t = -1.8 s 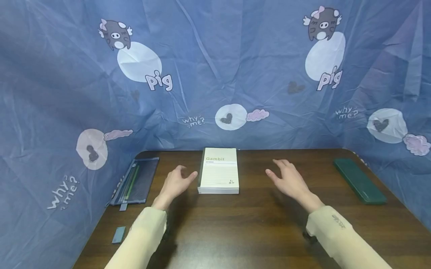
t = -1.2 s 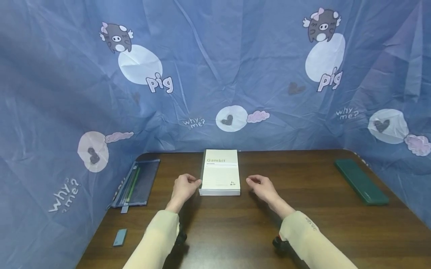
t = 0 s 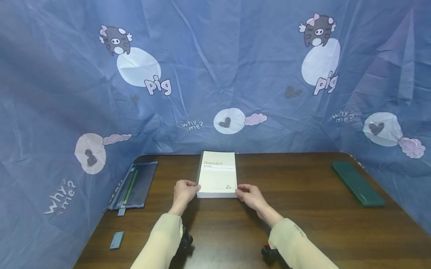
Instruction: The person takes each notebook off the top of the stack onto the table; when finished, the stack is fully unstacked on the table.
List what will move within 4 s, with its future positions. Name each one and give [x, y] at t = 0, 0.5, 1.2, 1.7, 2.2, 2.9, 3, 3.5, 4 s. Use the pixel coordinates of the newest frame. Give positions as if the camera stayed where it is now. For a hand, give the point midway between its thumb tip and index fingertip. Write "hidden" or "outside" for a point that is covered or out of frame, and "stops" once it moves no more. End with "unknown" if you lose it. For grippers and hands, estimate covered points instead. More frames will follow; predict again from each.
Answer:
cream Gambit notebook with gray spine: [217, 171] [205, 171] [181, 169] [176, 174] [178, 176] stops
left hand: [197, 184] [184, 182] [162, 183] [157, 187] [158, 188] [158, 190] [157, 190] [161, 185] [188, 179]

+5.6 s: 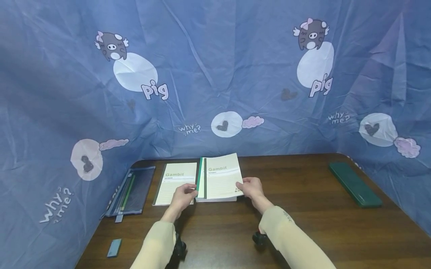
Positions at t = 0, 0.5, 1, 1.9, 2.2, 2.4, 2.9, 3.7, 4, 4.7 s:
cream Gambit notebook with brown spine: [223, 176] [240, 174] [254, 176] [257, 179] stops
right hand: [236, 180] [253, 179] [266, 181] [270, 183] [271, 184] [273, 182] [259, 174] [233, 180] [229, 182] [230, 183]

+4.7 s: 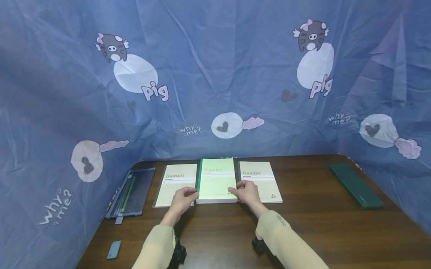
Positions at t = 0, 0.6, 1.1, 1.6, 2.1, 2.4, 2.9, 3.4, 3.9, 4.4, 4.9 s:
green Gambit notebook: [217, 178] [220, 178] [230, 177] [252, 170] [280, 171] [294, 176] [298, 179] stops
right hand: [230, 185] [233, 184] [243, 180] [264, 177] [292, 178] [307, 182] [313, 184] [315, 185] [315, 187] [306, 179] [266, 177]

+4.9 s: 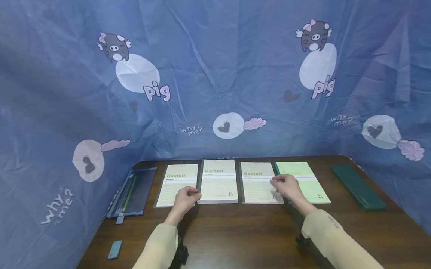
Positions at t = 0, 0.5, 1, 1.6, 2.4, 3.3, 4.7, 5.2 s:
cream Gambit notebook with gray spine: [218, 179] [218, 179] [218, 179] [218, 180] [211, 187] [188, 201] hidden [172, 238]
left hand: [198, 190] [198, 189] [200, 188] [200, 188] [192, 192] [170, 207] unknown
right hand: [268, 178] [238, 187] [234, 189] stops

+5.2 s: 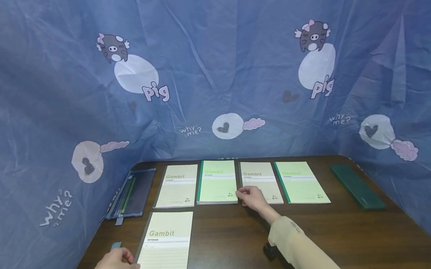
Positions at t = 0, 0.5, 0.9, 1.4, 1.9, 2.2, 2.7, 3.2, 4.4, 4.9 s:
green Gambit notebook: [218, 180] [218, 180] [218, 180] [218, 180] [218, 180] [217, 182] [219, 181] [223, 184] [222, 231] [220, 239]
right hand: [233, 189] [234, 189] [234, 189] [234, 189] [232, 187] [228, 190] [230, 188] [235, 187] [238, 237] [236, 250]

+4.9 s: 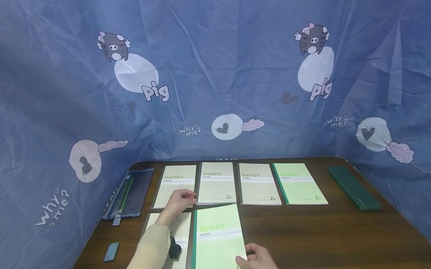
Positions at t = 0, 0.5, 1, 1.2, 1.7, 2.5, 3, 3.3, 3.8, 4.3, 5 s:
right hand: [235, 251] [235, 251] [236, 250] [237, 251] [235, 239] [236, 191] [233, 185] [231, 187] [228, 189] [229, 189] [232, 184]

